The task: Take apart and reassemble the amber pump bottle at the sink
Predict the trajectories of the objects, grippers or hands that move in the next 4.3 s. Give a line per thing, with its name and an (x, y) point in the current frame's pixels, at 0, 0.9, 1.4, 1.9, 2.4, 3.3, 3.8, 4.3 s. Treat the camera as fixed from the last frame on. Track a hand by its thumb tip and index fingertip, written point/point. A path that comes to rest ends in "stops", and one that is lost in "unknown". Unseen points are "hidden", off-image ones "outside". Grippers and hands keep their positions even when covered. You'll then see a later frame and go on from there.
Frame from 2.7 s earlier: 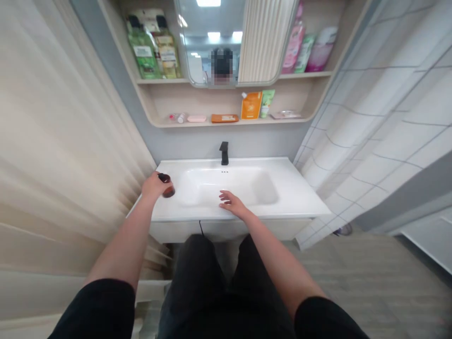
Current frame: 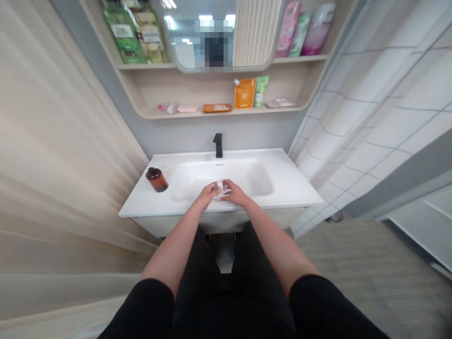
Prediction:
white pump head with tube: (220, 186) (219, 185) (219, 185) (219, 185) (215, 184) (207, 182) (190, 186) (132, 201)
left hand: (223, 190)/(222, 186) (226, 190)/(218, 184) (226, 190)/(217, 184) (224, 190)/(218, 177) (225, 183)/(219, 183) (207, 177)/(205, 182) (187, 185)/(185, 186) (137, 199)/(129, 201)

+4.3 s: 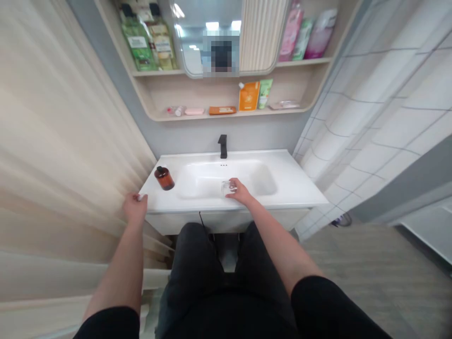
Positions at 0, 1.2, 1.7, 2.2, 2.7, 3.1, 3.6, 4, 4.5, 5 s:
amber bottle: (165, 179) (164, 176) (188, 185) (195, 186) (197, 186) (220, 188) (222, 191) stops
small clear bottle: (228, 187) (228, 187) (230, 185) (291, 180) (292, 185) stops
white pump head with tube: (141, 197) hidden (153, 193) stops
small black cap: (160, 169) (160, 169) (186, 176) (194, 176) (195, 176) (219, 179) stops
left hand: (146, 195)/(139, 197) (174, 176)/(155, 172) (195, 186)/(183, 181) (203, 189)/(193, 181) (204, 189)/(195, 182) (226, 192)/(216, 181) (222, 180)/(224, 178) (222, 180)/(219, 170) (225, 180)/(225, 179) (223, 180)/(224, 175)
right hand: (226, 196)/(229, 182) (225, 196)/(230, 182) (225, 192)/(232, 180) (281, 182)/(296, 178) (271, 181)/(280, 175) (214, 197)/(216, 179) (215, 199)/(216, 183) stops

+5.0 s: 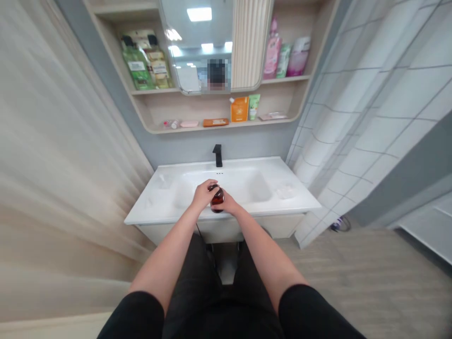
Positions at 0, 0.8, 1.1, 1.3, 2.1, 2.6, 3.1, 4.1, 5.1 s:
amber bottle: (217, 200) (216, 199) (215, 200) (216, 199) (209, 193) (202, 191) stops
small clear bottle: (285, 192) (285, 192) (285, 192) (285, 192) (285, 192) (287, 188) (237, 186) (221, 194) (221, 194)
small black cap: (214, 187) (173, 201) (160, 205) stops
left hand: (217, 188)/(218, 183) (167, 202)/(165, 202) (163, 205)/(161, 204) (169, 200)/(166, 196) (216, 195)/(207, 185) (208, 194)/(200, 186) (209, 194)/(200, 185) (208, 199)/(207, 190) (206, 196)/(208, 186)
right hand: (211, 208)/(213, 192) (211, 209)/(213, 192) (211, 209)/(213, 191) (211, 209)/(213, 192) (226, 200)/(229, 187) (278, 190)/(298, 184) (231, 190)/(239, 181) (218, 202)/(221, 189) (218, 203)/(220, 190)

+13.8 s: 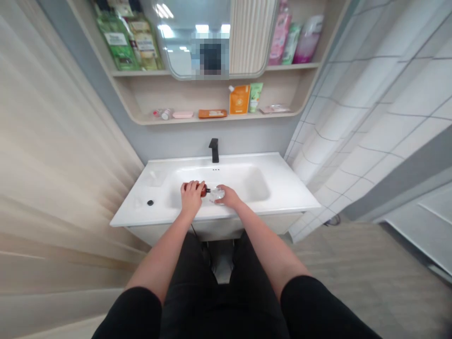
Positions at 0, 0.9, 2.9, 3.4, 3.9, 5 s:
amber bottle: (196, 189) (196, 190) (154, 186) stops
small black cap: (150, 202) (150, 202) hidden hidden hidden (207, 190)
left hand: (199, 193)/(205, 182) (198, 193)/(205, 182) (163, 186)/(148, 181) unknown

